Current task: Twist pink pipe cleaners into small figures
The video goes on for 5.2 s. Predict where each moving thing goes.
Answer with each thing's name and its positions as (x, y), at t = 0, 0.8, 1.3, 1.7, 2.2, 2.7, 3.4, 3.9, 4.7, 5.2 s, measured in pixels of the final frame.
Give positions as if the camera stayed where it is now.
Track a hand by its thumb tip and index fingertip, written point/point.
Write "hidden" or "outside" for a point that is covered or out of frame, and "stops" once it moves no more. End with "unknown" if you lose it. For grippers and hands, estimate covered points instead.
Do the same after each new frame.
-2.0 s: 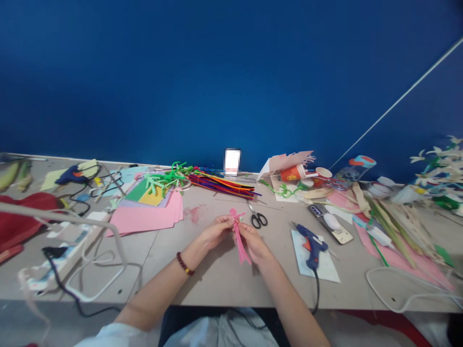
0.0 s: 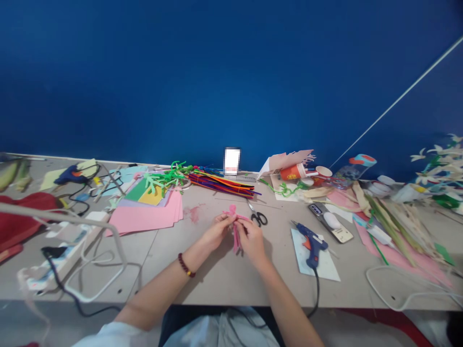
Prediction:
pink pipe cleaner figure: (234, 223) (236, 222) (240, 220) (240, 217) (237, 221) (242, 216) (239, 221) (243, 217) (242, 219) (239, 224)
left hand: (236, 217)/(235, 218) (237, 216)/(241, 220) (241, 224)/(238, 220) (239, 218)/(240, 220) (238, 222)/(239, 225) (242, 222)/(241, 223) (241, 222)/(240, 229) (242, 220)/(242, 227) unknown
right hand: (237, 223)/(232, 222) (240, 220)/(234, 223) (241, 222)/(237, 227) (243, 219)/(238, 224) (241, 218)/(237, 222) (243, 217)/(240, 216) (242, 217)/(239, 221) (243, 217)/(240, 217) (244, 217)/(242, 220) (244, 219)/(242, 223)

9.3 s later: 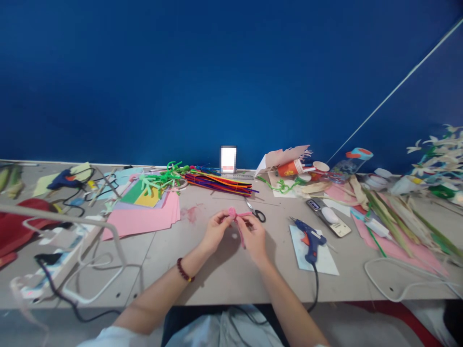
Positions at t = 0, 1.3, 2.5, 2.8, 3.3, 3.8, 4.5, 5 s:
pink pipe cleaner figure: (235, 218) (239, 231) (240, 215) (239, 216) (238, 218) (237, 221) (235, 223) (238, 218)
left hand: (236, 216)/(234, 216) (239, 222)/(238, 223) (238, 220)/(239, 221) (239, 220)/(237, 220) (239, 218)/(238, 222) (237, 218)/(237, 224) (239, 219)/(238, 227) (240, 219)/(243, 219)

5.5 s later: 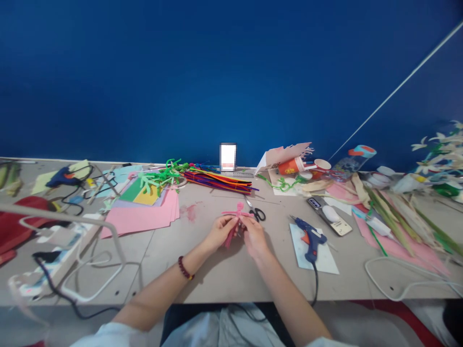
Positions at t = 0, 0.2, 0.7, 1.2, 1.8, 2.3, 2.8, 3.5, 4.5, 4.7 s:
pink pipe cleaner figure: (237, 218) (236, 217) (237, 216) (235, 217) (229, 215) (236, 221) (231, 217) (231, 211) stops
left hand: (240, 218)/(241, 223) (238, 216)/(239, 222) (238, 217)/(239, 217) (237, 217)/(236, 219) (231, 211)/(229, 212) (236, 215)/(236, 216) (229, 210)/(228, 211) (230, 211)/(231, 210) stops
right hand: (240, 216)/(240, 220) (241, 215)/(240, 218) (243, 216)/(240, 213) (241, 218)/(239, 221) (240, 216)/(239, 212) (247, 214)/(244, 212) (232, 221)/(234, 218) (233, 218)/(232, 216) stops

